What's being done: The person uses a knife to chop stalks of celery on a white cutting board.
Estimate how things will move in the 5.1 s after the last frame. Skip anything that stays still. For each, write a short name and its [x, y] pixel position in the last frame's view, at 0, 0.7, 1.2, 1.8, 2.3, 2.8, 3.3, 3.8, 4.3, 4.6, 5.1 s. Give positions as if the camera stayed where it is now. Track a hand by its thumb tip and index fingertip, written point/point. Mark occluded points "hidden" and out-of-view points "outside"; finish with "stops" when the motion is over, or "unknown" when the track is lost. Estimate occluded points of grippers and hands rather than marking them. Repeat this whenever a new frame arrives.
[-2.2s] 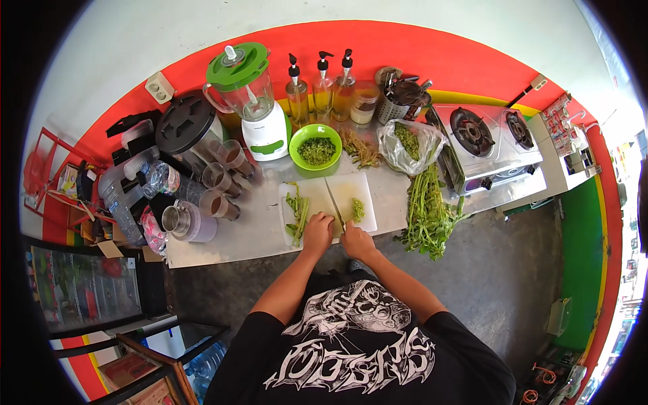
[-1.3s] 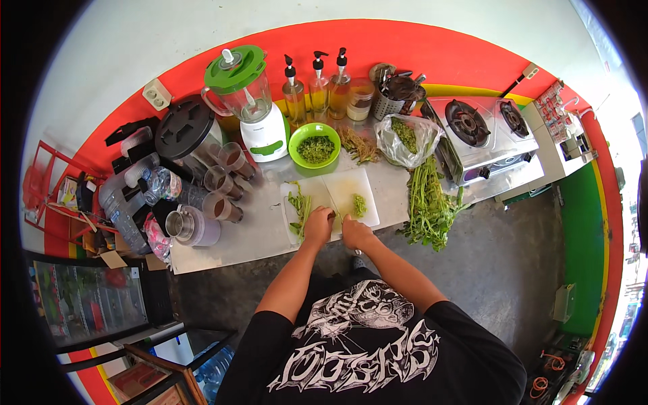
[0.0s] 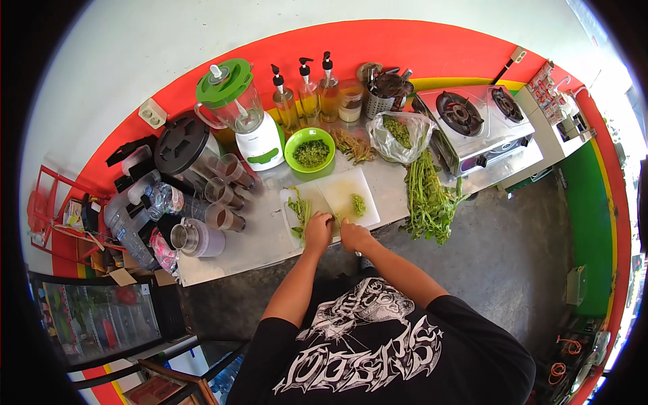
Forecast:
kitchen knife: [332, 214] [332, 215] [330, 217] [329, 215] [329, 218] [327, 214] [330, 216] [347, 204] [336, 210] [336, 214] [352, 207]
celery stalk: hidden hidden hidden hidden hidden hidden hidden hidden [305, 214] [306, 217] [335, 216]
left hand: [331, 221]/[332, 220] [329, 223]/[330, 221] [329, 224]/[329, 223] [328, 224]/[327, 222] [328, 224]/[328, 223] [327, 227]/[328, 226] [325, 231]/[322, 226] [323, 228]/[321, 225] [305, 230]/[302, 227] [299, 226]/[298, 224] [326, 225]/[326, 222]
right hand: [347, 238]/[349, 229] [346, 240]/[347, 230] [345, 244]/[346, 232] [344, 240]/[345, 230] [343, 242]/[345, 234] [340, 240]/[342, 231] [344, 240]/[347, 235] [358, 232]/[363, 223] [349, 236]/[352, 225] [350, 239]/[352, 228] [360, 233]/[365, 225]

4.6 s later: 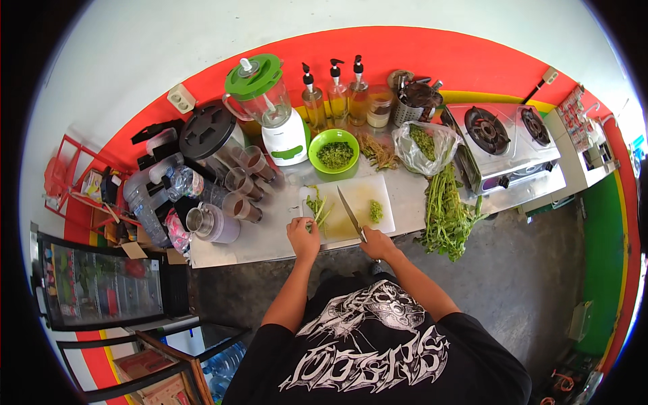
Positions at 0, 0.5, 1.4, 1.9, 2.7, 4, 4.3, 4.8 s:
kitchen knife: [352, 218] [369, 212] [360, 218] [356, 217] [356, 215] [351, 219] stops
celery stalk: [322, 217] [351, 220] [356, 223] [355, 224] [353, 225] stops
left hand: [314, 224]/[313, 222] [341, 227]/[341, 224] [351, 230]/[354, 227] [351, 226]/[354, 223] [351, 228]/[352, 226] [347, 228]/[349, 226] stops
right hand: [362, 244]/[367, 233] [373, 240]/[380, 232] [365, 247]/[370, 240] [365, 243]/[369, 236] [365, 242]/[369, 234] [360, 244]/[364, 236] stops

